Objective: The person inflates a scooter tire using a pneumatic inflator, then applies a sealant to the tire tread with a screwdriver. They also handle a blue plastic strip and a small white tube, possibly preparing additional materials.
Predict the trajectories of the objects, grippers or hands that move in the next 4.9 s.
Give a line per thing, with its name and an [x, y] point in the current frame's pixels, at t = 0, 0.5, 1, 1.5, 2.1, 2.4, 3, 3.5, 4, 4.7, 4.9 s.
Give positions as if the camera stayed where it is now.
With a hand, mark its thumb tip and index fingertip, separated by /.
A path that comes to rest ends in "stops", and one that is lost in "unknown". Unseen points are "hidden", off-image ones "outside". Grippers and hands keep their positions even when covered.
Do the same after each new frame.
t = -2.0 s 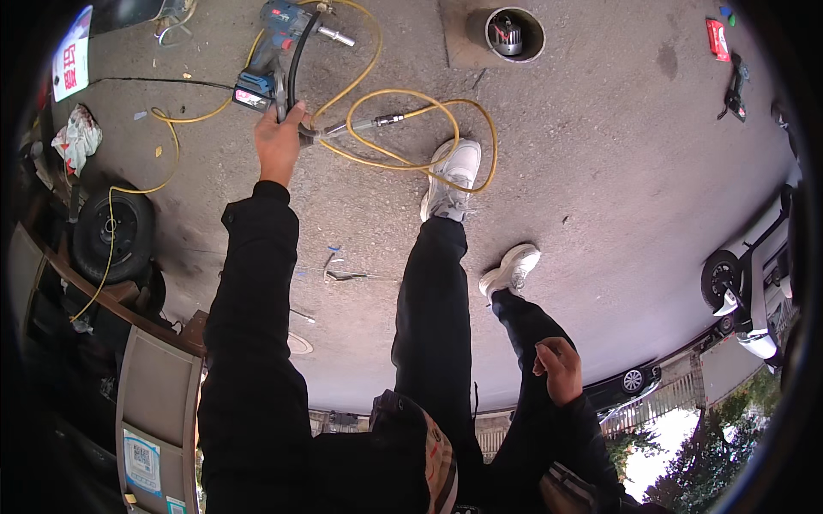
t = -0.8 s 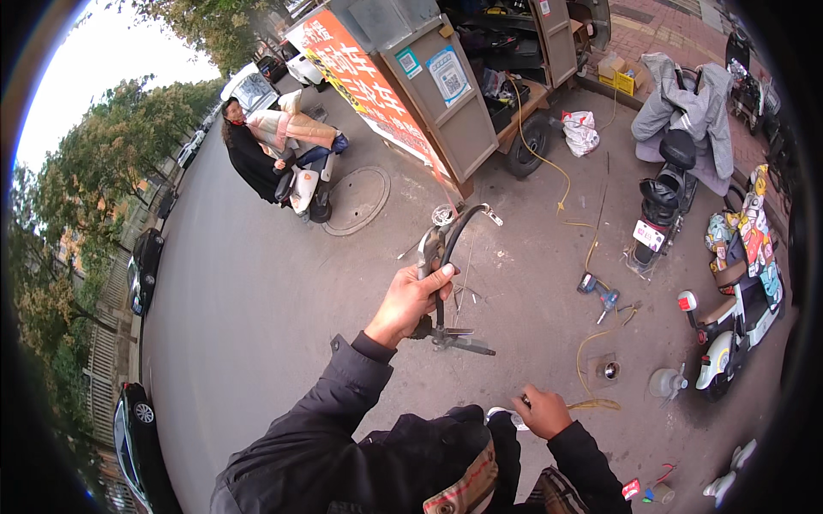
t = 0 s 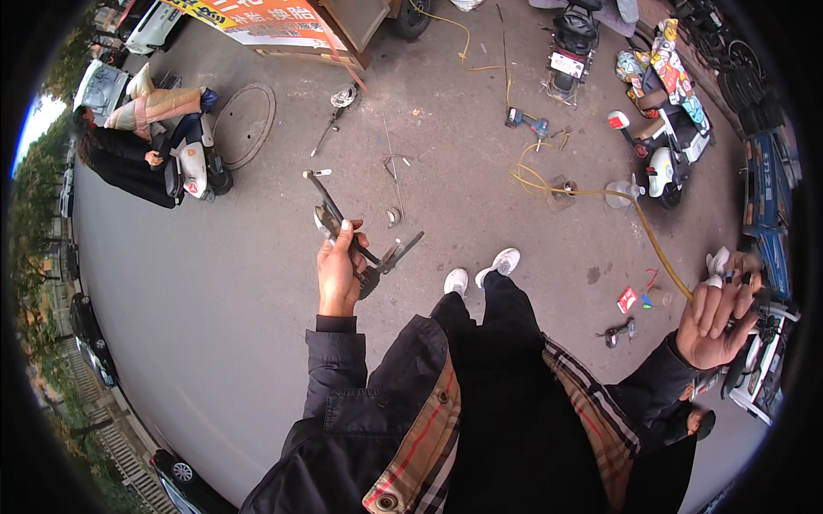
tire inflator with gauge and black hose: [373, 262] [554, 284] [700, 302] [692, 248] [637, 227] [643, 228] [664, 230] [610, 209] [621, 211] stops
silver air blow gun: [328, 224] [518, 238] [648, 240] [666, 223] [632, 223] [637, 221] [634, 200] [582, 175] [583, 176] [671, 229] [670, 228]
yellow air hose: [604, 193] [565, 258] [632, 280] [617, 259] [610, 237] [608, 239] [580, 226] [576, 226] [591, 225] [587, 258] [585, 259]
left hand: [345, 222]/[359, 225] [527, 263]/[523, 261] [653, 253]/[644, 248] [669, 232]/[660, 228] [631, 227]/[625, 220] [638, 225]/[631, 219] [637, 206]/[634, 202] [585, 175]/[588, 179] [590, 178]/[583, 175] [672, 231]/[670, 238] [671, 229]/[668, 237]
right hand: [755, 315]/[738, 315] [614, 350]/[610, 345] [680, 369]/[678, 369] [675, 317]/[672, 317] [672, 292]/[670, 284] [669, 307]/[666, 297] [661, 288]/[656, 283] [662, 298]/[663, 294] [663, 283]/[663, 279] [660, 252]/[657, 251] [659, 251]/[654, 251]

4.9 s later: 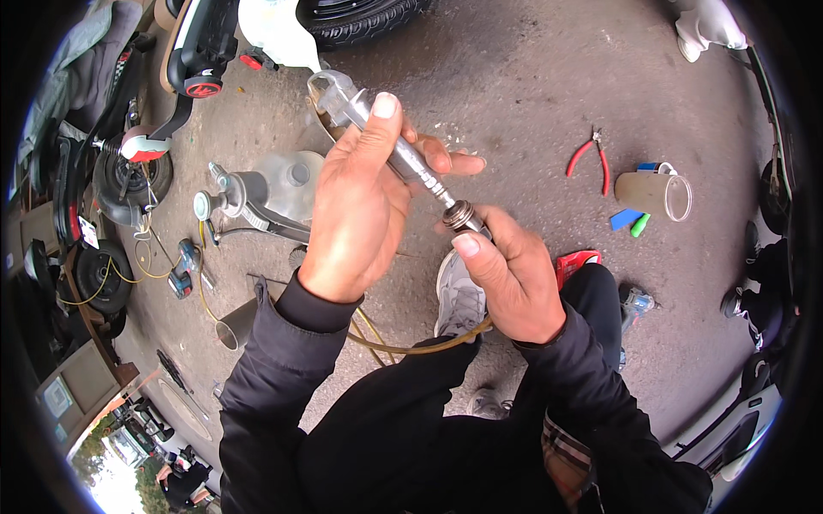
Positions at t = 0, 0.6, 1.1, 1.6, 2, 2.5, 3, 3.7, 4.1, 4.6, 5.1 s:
silver air blow gun: [358, 109] [363, 130] [389, 132] [459, 182] [542, 103] [473, 50] stops
yellow air hose: [392, 350] [388, 351] [392, 347] [415, 314] [439, 264] [421, 189] [419, 190] [429, 181] [427, 176] [428, 186] [428, 187]
left hand: [373, 97]/[412, 139] [401, 126]/[428, 163] [424, 133]/[435, 165] [482, 196]/[469, 200] [462, 196]/[432, 157] [415, 178]/[397, 172] [414, 175]/[396, 169] [422, 180]/[404, 173] stops
right hand: [455, 241]/[457, 235] [446, 231]/[451, 237] [439, 226]/[434, 235] [450, 224]/[448, 209] [523, 113]/[497, 95] [452, 46]/[449, 69] [447, 39]/[449, 62] [447, 39]/[448, 62] [448, 40]/[450, 60] [450, 42]/[445, 66] [451, 43]/[451, 65]

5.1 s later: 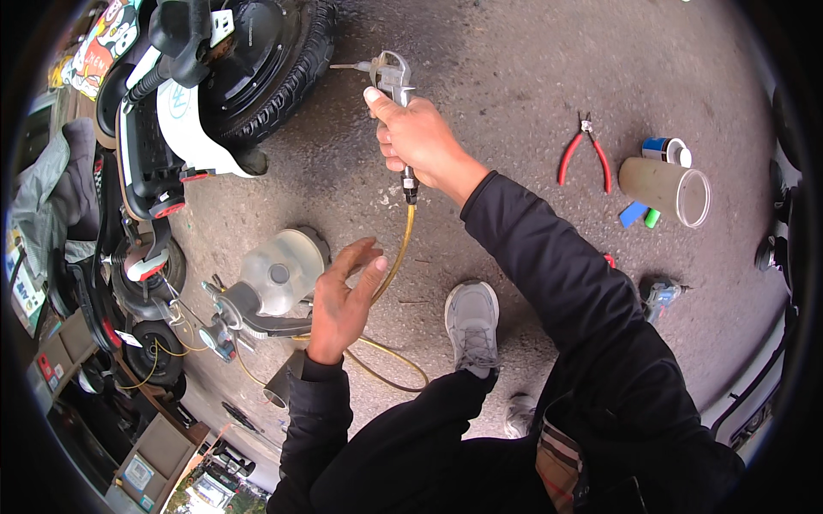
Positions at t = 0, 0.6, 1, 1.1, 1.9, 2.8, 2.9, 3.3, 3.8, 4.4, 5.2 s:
silver air blow gun: [393, 84] [451, 105] [394, 74] [391, 74] [428, 86] [390, 88] [387, 89] [392, 85] [384, 88] [384, 89] [543, 219]
yellow air hose: [392, 270] [413, 282] [388, 224] [385, 222] [412, 262] [397, 264] [392, 266] [380, 266] [383, 267] [381, 268] [421, 316]
left hand: [381, 260]/[371, 243] [317, 74]/[338, 69] [320, 76]/[336, 67] [319, 74]/[335, 65] [322, 68]/[329, 65] [390, 227]/[378, 233] [375, 215]/[365, 218] [324, 166]/[302, 139] [333, 168]/[310, 141] [332, 168]/[311, 144] [575, 324]/[569, 307]
right hand: [370, 89]/[380, 115] [430, 110]/[409, 132] [368, 85]/[390, 119] [366, 85]/[389, 119] [409, 94]/[392, 113] [363, 97]/[366, 130] [362, 100]/[366, 132] [360, 99]/[365, 134] [360, 96]/[362, 130] [360, 97]/[360, 129] [538, 219]/[508, 213]

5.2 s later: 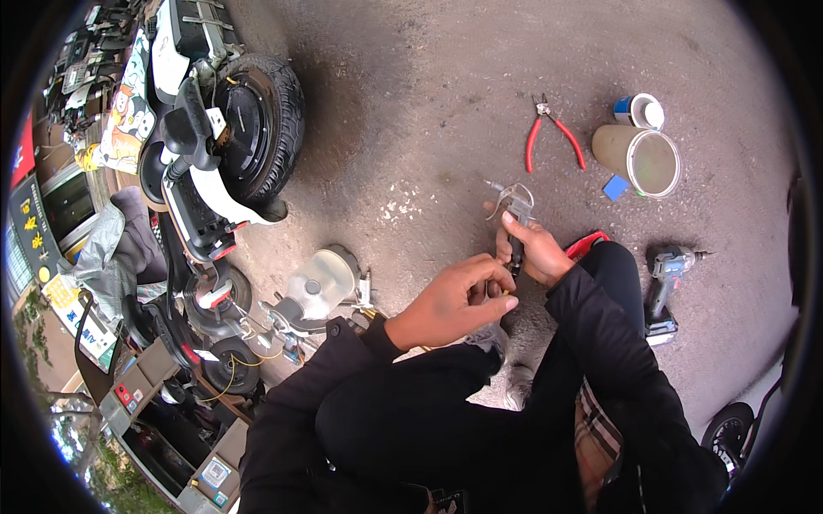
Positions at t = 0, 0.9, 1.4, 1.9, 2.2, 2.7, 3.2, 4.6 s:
silver air blow gun: [517, 209] [461, 188] [399, 244] [395, 257] stops
yellow air hose: [373, 311] [396, 294] [327, 306] [369, 319] stops
translucent plastic cup: [637, 158] [637, 158] [637, 158] [637, 158] [635, 148] [606, 75] stops
small blue and white can: [639, 112] [639, 112] [639, 112] [639, 112] [639, 112] [639, 112] [468, 232] [414, 229]
left hand: [515, 312]/[514, 296] [429, 290]/[417, 262] [407, 295]/[399, 292] [373, 255]/[370, 222] [387, 259]/[386, 224] [390, 258]/[388, 219] [436, 276]/[421, 219] [431, 258]/[429, 201]
right hand: [507, 212]/[486, 209] [441, 210]/[439, 208] [480, 265]/[481, 254] [636, 214]/[680, 188] [621, 174]/[664, 113] [633, 120]/[681, 55] [477, 251]/[482, 201] [429, 245]/[410, 215]

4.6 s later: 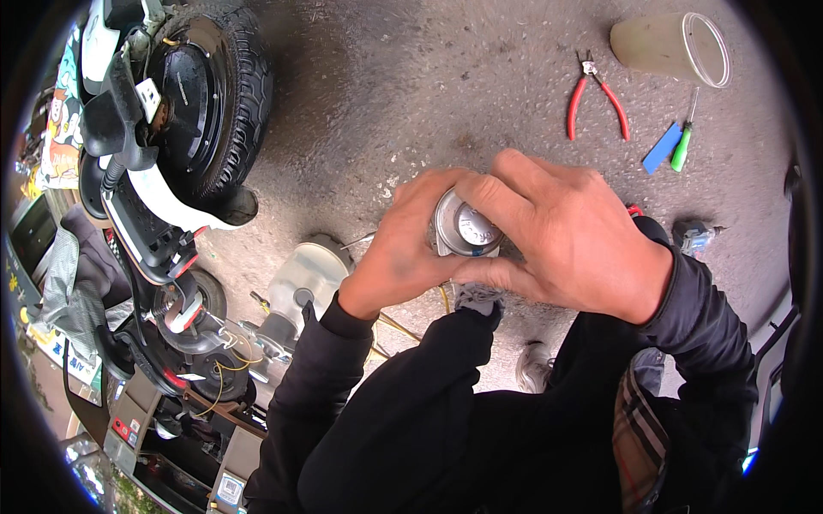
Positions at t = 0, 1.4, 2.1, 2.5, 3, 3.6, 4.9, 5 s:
small blue and white can: [465, 225] [464, 156] [471, 122] stops
green-handled screwdriver: [685, 135] [685, 135] [587, 166] [530, 123] [504, 122] [559, 182] stops
left hand: [480, 258]/[473, 180] [477, 181]/[474, 122] [466, 153]/[470, 102] [475, 143]/[466, 107] [478, 149]/[467, 112] [410, 107]/[397, 81] [299, 67]/[307, 60] [301, 66]/[310, 60]
right hand: [496, 249]/[472, 208] [641, 137]/[662, 119] [592, 189]/[589, 172] [518, 153]/[527, 126] [496, 144]/[500, 124] [545, 197]/[554, 208] stops

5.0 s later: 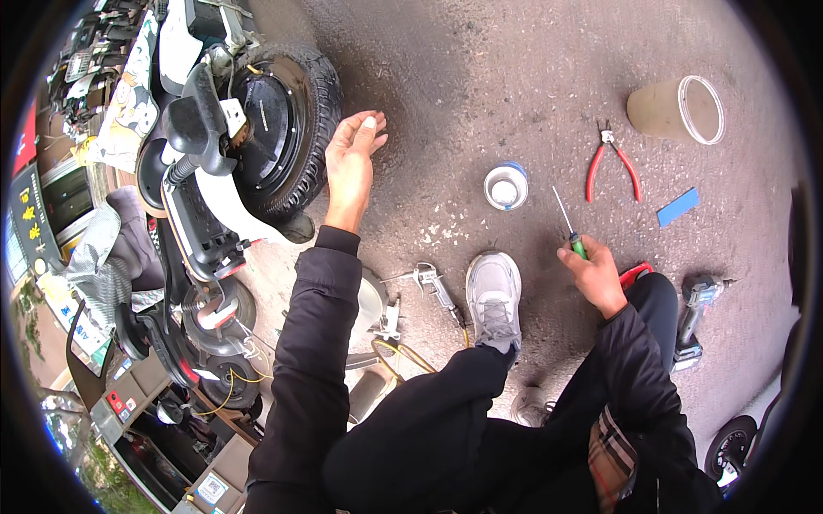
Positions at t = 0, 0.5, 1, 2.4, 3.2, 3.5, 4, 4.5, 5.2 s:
left hand: [369, 118]/[375, 114] [371, 119]/[377, 114] [373, 117]/[379, 113] [382, 115]/[388, 112] [395, 122]/[398, 121] [394, 124]/[398, 123] [377, 109]/[384, 106] [379, 113]/[386, 110] unknown

